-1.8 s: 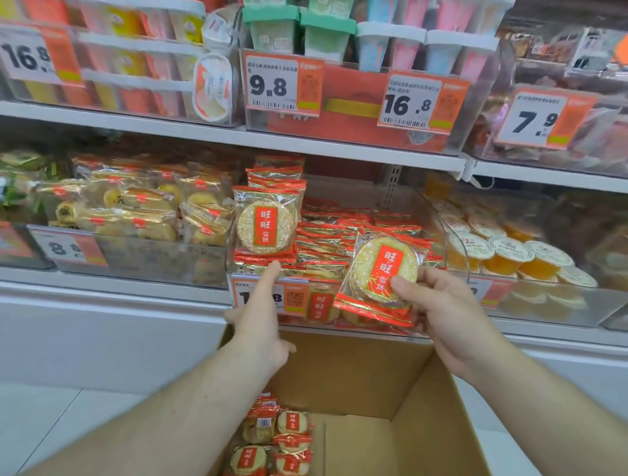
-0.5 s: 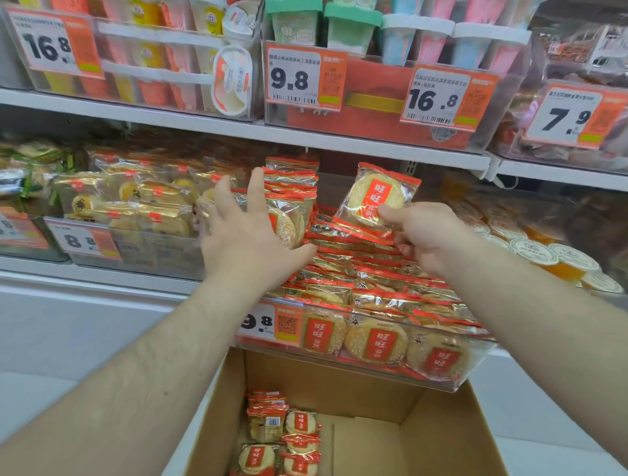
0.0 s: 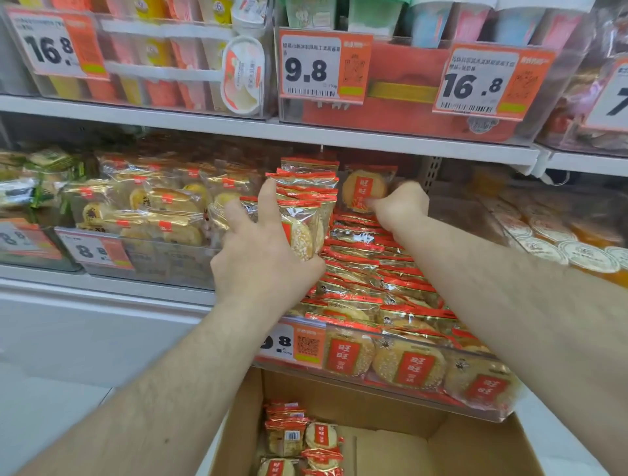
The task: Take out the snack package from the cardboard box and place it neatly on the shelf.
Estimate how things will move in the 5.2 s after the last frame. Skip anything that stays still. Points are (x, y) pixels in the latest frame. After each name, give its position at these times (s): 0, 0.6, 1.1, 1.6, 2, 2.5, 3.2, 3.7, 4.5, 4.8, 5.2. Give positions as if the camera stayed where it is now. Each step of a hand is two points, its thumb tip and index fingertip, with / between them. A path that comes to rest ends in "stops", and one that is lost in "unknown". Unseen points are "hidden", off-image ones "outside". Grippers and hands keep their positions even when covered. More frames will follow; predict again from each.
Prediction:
red-edged rice cracker packet: hidden hidden hidden outside outside outside outside outside outside outside (452, 474)
left hand: (322, 254)/(265, 176) (333, 248)/(262, 163) (354, 262)/(306, 179) (384, 459)/(373, 466) outside outside/(327, 467) outside/(345, 445) outside/(346, 448) outside/(397, 410) outside/(421, 376) (418, 437)/(415, 305)
right hand: (363, 193)/(382, 196) (363, 208)/(373, 211) (381, 220)/(398, 207) (393, 412)/(397, 429) outside outside outside outside outside outside/(438, 438) (448, 442)/(439, 423)

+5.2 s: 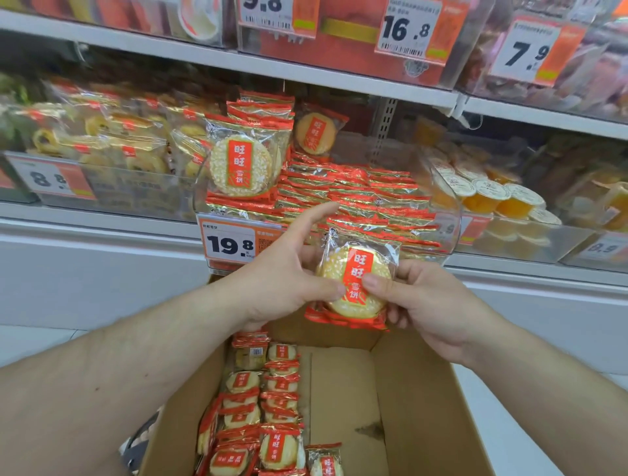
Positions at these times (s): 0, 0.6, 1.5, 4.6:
red-edged rice cracker packet: (355, 278) (347, 145) (306, 138) hidden
left hand: (345, 292)/(348, 201) (271, 183)/(219, 121) (280, 190)/(214, 120) (237, 356)/(273, 334)
right hand: (363, 284)/(362, 286) (341, 157)/(352, 155) (311, 148)/(321, 154) (299, 436)/(309, 431)

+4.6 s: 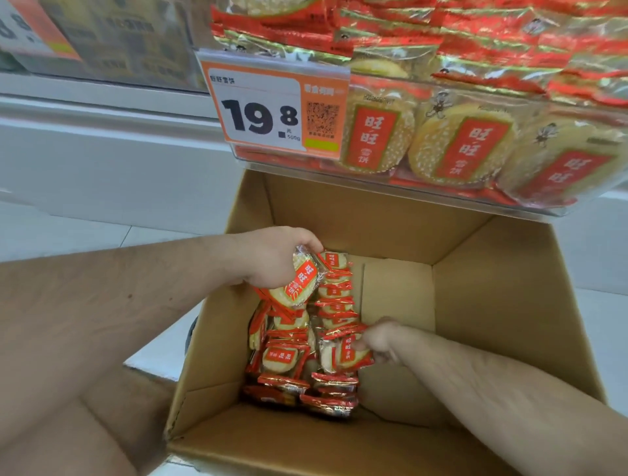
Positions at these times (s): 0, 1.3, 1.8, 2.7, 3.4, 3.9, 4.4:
red-edged rice cracker packet: (345, 351) (485, 178) outside outside outside stops
left hand: (280, 271)/(322, 247) (464, 200)/(492, 15) outside (325, 4)/outside (404, 140)/(421, 110) unknown
right hand: (348, 347)/(358, 342) (491, 176)/(484, 164) outside outside outside (360, 303)/(362, 316) (364, 361)/(360, 364)

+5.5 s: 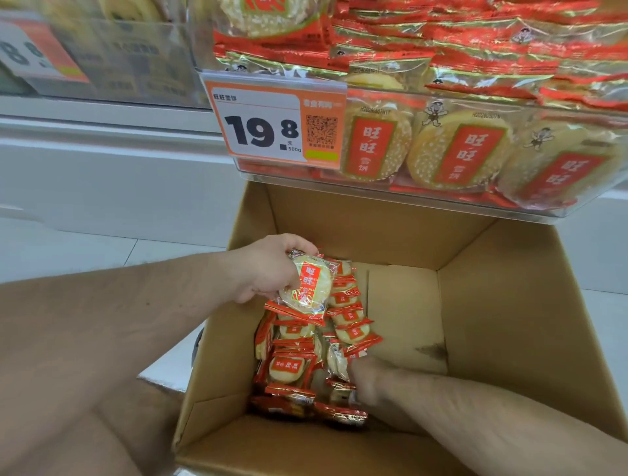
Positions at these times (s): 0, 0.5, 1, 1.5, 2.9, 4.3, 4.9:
red-edged rice cracker packet: (341, 363) (414, 336) (425, 247) (432, 241) outside hidden outside
red-edged rice cracker packet: (306, 286) (321, 276) (377, 273) hidden hidden hidden hidden
left hand: (299, 289)/(322, 254) (304, 281)/(336, 238) (370, 288)/(401, 219) (431, 266)/(449, 153) (310, 47)/outside (324, 329)/(328, 318) (330, 257)/(330, 244)
right hand: (356, 396)/(361, 385) (453, 329)/(452, 330) (469, 277)/(484, 287) (465, 252)/(494, 181) outside (363, 393)/(357, 384) (352, 302)/(348, 281)

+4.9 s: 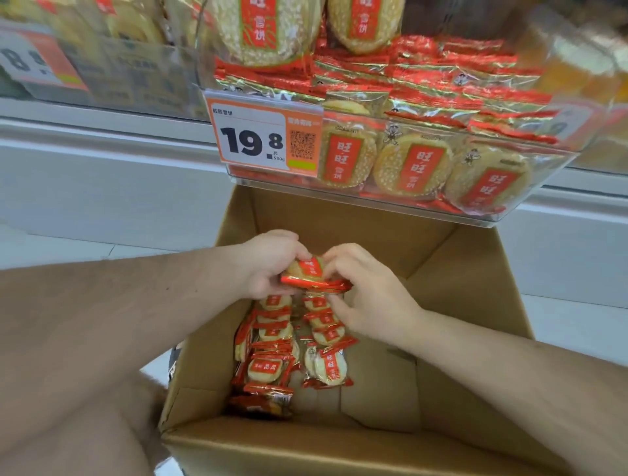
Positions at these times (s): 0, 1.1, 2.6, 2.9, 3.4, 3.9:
red-edged rice cracker packet: (312, 272) (296, 286) hidden hidden hidden hidden
red-edged rice cracker packet: hidden (369, 340) (395, 174) outside (367, 4) (355, 18)
left hand: (310, 256)/(311, 245) (292, 267)/(318, 259) (395, 110)/(393, 3) (269, 20)/outside (293, 86)/outside (294, 84)/outside
right hand: (329, 296)/(326, 276) (387, 334)/(387, 339) (419, 172)/(413, 150) outside outside/(398, 1) (362, 2)/(385, 30)

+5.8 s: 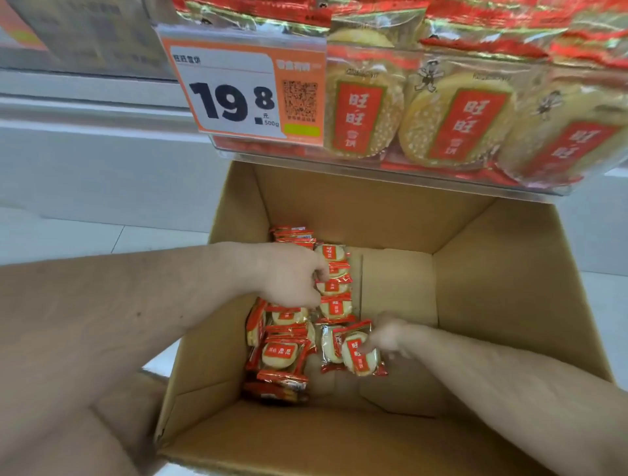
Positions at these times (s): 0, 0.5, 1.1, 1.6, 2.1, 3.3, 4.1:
red-edged rice cracker packet: (359, 353) (304, 279) (292, 279) (318, 261) hidden hidden hidden
red-edged rice cracker packet: (332, 346) (332, 346) (338, 346) (396, 333) (422, 242) outside outside
right hand: (358, 352)/(363, 343) (337, 323)/(329, 310) (323, 339)/(346, 331) (385, 328)/(403, 322) (427, 240)/(436, 207) outside outside

